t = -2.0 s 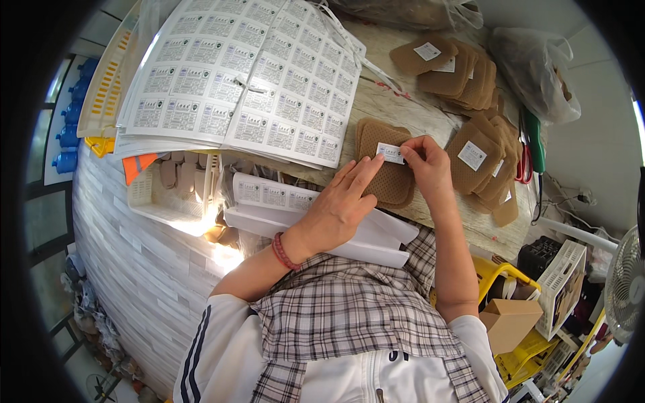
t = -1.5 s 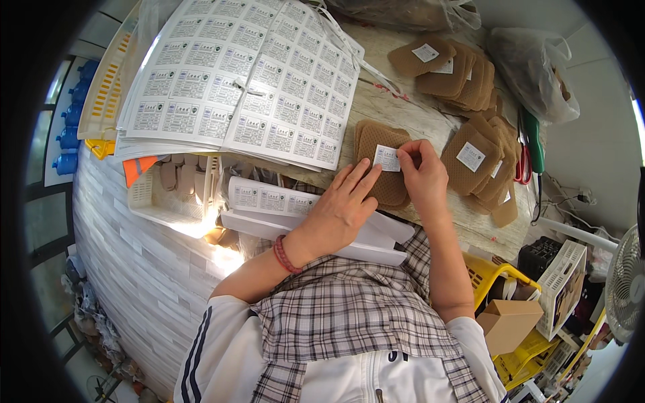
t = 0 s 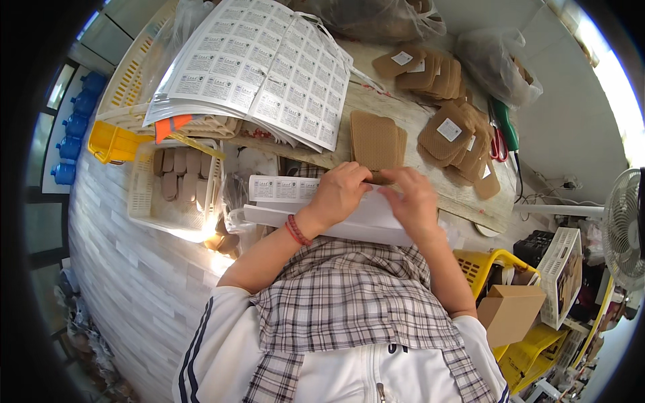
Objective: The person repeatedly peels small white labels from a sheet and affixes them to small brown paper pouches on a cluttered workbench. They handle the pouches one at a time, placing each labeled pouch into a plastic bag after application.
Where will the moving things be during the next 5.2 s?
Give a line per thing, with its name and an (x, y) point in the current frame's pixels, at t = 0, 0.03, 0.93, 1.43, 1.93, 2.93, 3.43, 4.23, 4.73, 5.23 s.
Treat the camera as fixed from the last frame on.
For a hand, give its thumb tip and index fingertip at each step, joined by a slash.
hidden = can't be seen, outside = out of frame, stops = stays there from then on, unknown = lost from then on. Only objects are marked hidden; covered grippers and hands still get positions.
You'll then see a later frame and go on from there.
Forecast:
brown pouch: (376, 142) (376, 142) (376, 142) (376, 142) (376, 142) (376, 142) (375, 145) (444, 137) stops
small white label: hidden hidden (371, 200) (379, 139) (379, 139) (375, 141) (378, 140) (448, 134) stops
folded white label backing sheet: (338, 211) (337, 212) (338, 218) (340, 204) (340, 204) (340, 204) (340, 204) (348, 202) (355, 213) (353, 213)
left hand: (368, 186)/(367, 182) (367, 186)/(366, 183) (349, 187)/(349, 185) (362, 179)/(360, 180) (360, 180)/(361, 179) (362, 179)/(363, 178) (364, 180)/(361, 179) (367, 183)/(365, 182) (348, 186)/(350, 180) (350, 183)/(352, 180)
right hand: (387, 187)/(388, 171) (384, 189)/(384, 175) (385, 206)/(388, 202) (390, 131)/(390, 132) (388, 133)/(390, 134) (391, 131)/(398, 118) (394, 128)/(396, 126) (466, 136)/(483, 122) (382, 191)/(381, 185) (379, 207)/(383, 204)

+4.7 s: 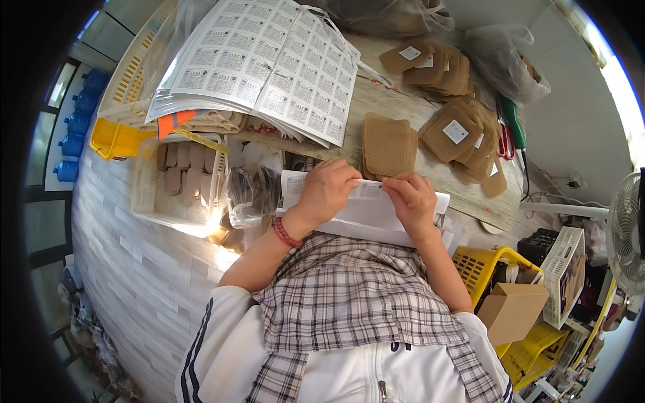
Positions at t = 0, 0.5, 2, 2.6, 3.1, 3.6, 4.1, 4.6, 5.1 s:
brown pouch: (386, 147) (386, 147) (386, 147) (386, 147) (386, 147) (386, 148) (414, 140) (460, 133) (460, 133)
small white label: (371, 188) (375, 195) (387, 143) (386, 144) (386, 142) (385, 141) (420, 135) (463, 130) (463, 130)
folded white label backing sheet: (361, 210) (360, 210) (367, 203) (367, 203) (367, 203) (367, 203) (366, 206) (375, 214) (372, 220)
left hand: (354, 182)/(356, 176) (356, 179)/(358, 177) (367, 176)/(369, 175) (369, 174)/(370, 172) (370, 174)/(367, 174) (372, 172)/(369, 171) (367, 178)/(367, 176) (377, 183)/(377, 178) (360, 185)/(360, 183)
right hand: (389, 188)/(388, 182) (385, 204)/(389, 201) (398, 137)/(400, 136) (393, 145)/(401, 135) (401, 134)/(407, 124) (396, 131)/(404, 124) (444, 126)/(448, 125) (385, 191)/(390, 175) (388, 195)/(386, 190)

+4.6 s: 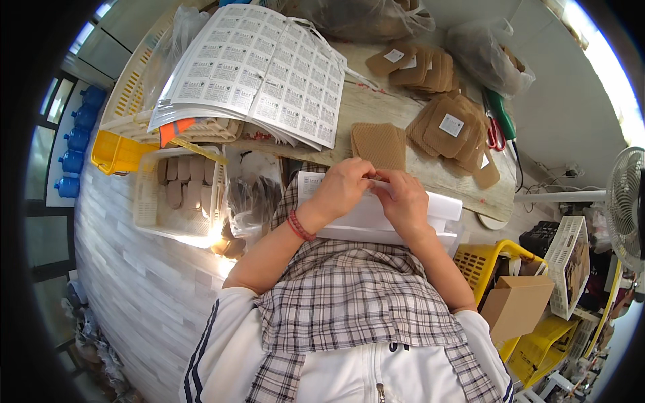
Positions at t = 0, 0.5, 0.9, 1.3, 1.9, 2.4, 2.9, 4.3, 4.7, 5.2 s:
brown pouch: (379, 146) (379, 146) (379, 146) (379, 146) (379, 146) (379, 146) (379, 146) (377, 151) (422, 131) (443, 134)
small white label: hidden (364, 192) (368, 196) (407, 163) (381, 150) (381, 149) (380, 149) (380, 147) (428, 127) (446, 131)
left hand: (370, 181)/(370, 177) (355, 184)/(354, 183) (352, 184)/(351, 185) (353, 182)/(353, 182) (358, 180)/(359, 179) (358, 181)/(359, 179) (360, 178)/(360, 179) (362, 178)/(359, 179) (359, 178)/(357, 177) (354, 185)/(356, 181)
right hand: (379, 189)/(383, 173) (382, 193)/(380, 187) (378, 202)/(377, 199) (415, 160)/(415, 162) (388, 142)/(391, 142) (388, 141)/(391, 141) (388, 142)/(391, 140) (394, 137)/(396, 135) (443, 128)/(449, 124) (371, 193)/(373, 177)

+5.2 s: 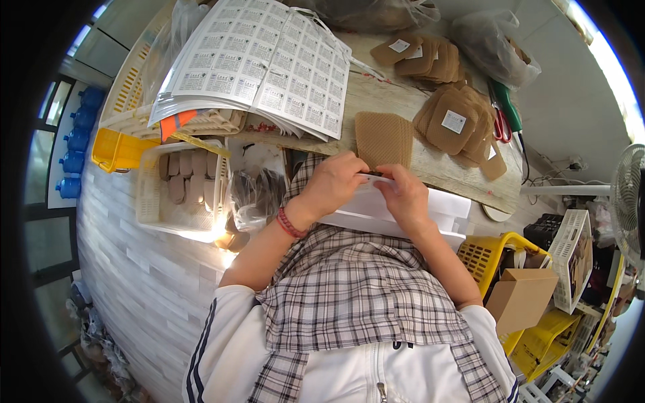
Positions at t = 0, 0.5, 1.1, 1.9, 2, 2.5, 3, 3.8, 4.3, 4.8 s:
brown pouch: (381, 140) (381, 140) (381, 140) (381, 140) (381, 140) (381, 140) (381, 140) (378, 146) (392, 132) (432, 113)
small white label: hidden (358, 185) (361, 190) (382, 137) (381, 138) (381, 138) (379, 139) (378, 137) (396, 125) (436, 110)
folded white label backing sheet: (381, 211) (382, 213) (386, 212) (397, 209) stops
left hand: (361, 176)/(362, 172) (348, 179)/(349, 174) (346, 183)/(349, 177) (366, 173)/(366, 168) (366, 173)/(366, 168) (366, 172)/(367, 167) (367, 171)/(367, 168) (369, 168)/(367, 166) (367, 174)/(365, 170) (361, 181)/(362, 172)
right hand: (377, 184)/(380, 168) (376, 184)/(376, 179) (377, 198)/(380, 196) (391, 130)/(394, 129) (391, 130)/(394, 129) (390, 130)/(393, 129) (389, 130)/(393, 128) (393, 127)/(393, 124) (417, 117)/(420, 114) (377, 181)/(382, 162)

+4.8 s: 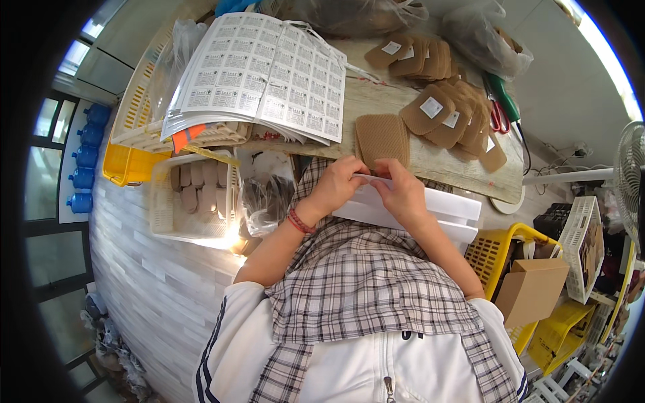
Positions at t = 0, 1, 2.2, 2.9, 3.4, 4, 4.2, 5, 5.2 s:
brown pouch: (381, 139) (381, 139) (381, 139) (381, 139) (381, 139) (381, 139) (380, 142) (433, 108) (454, 116)
small white label: hidden (354, 190) (386, 138) (385, 138) (383, 139) (382, 137) (382, 138) (438, 101) (458, 113)
left hand: (364, 181)/(365, 172) (347, 179)/(353, 181) (367, 175)/(366, 173) (366, 173)/(366, 173) (369, 174)/(369, 174) (371, 172)/(371, 172) (370, 172)/(370, 172) (369, 173)/(366, 172) (363, 175)/(362, 172)
right hand: (379, 180)/(382, 161) (367, 190)/(368, 187) (395, 131)/(396, 131) (393, 131)/(395, 130) (393, 133)/(395, 131) (390, 132)/(393, 120) (393, 130)/(394, 121) (457, 102)/(460, 100) (474, 117)/(490, 103)

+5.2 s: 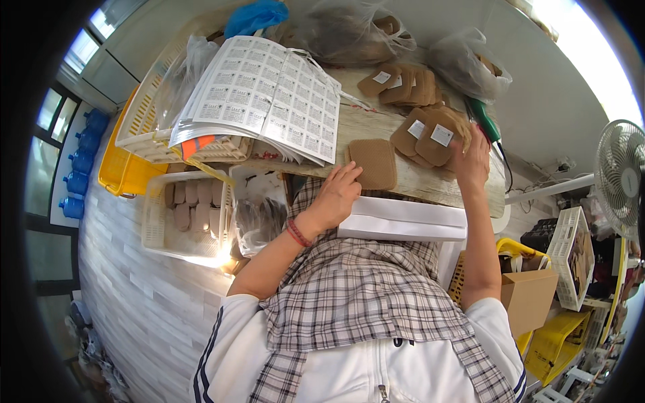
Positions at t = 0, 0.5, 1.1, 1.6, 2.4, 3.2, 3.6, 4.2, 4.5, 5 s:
full sheet of white labels: (265, 98) (265, 98) (265, 98) (271, 95) (146, 30) (331, 161) (342, 186) (346, 201) (352, 206) (341, 216)
left hand: (355, 194)/(354, 192) (264, 228)/(266, 224) (231, 160)/(223, 153) (229, 103)/(205, 97) (81, 121)/(75, 119) (227, 206)/(221, 189) (242, 175)/(238, 158) (256, 194)/(259, 173) (260, 195)/(268, 180) (275, 194)/(281, 176)
right hand: (457, 139)/(472, 125) (446, 222)/(446, 219) (462, 268)/(465, 255) (394, 213)/(388, 208) (392, 192)/(393, 179) (419, 134)/(426, 104) (429, 168)/(430, 151) (431, 202)/(432, 184) (433, 209)/(434, 193) (429, 221)/(437, 217)

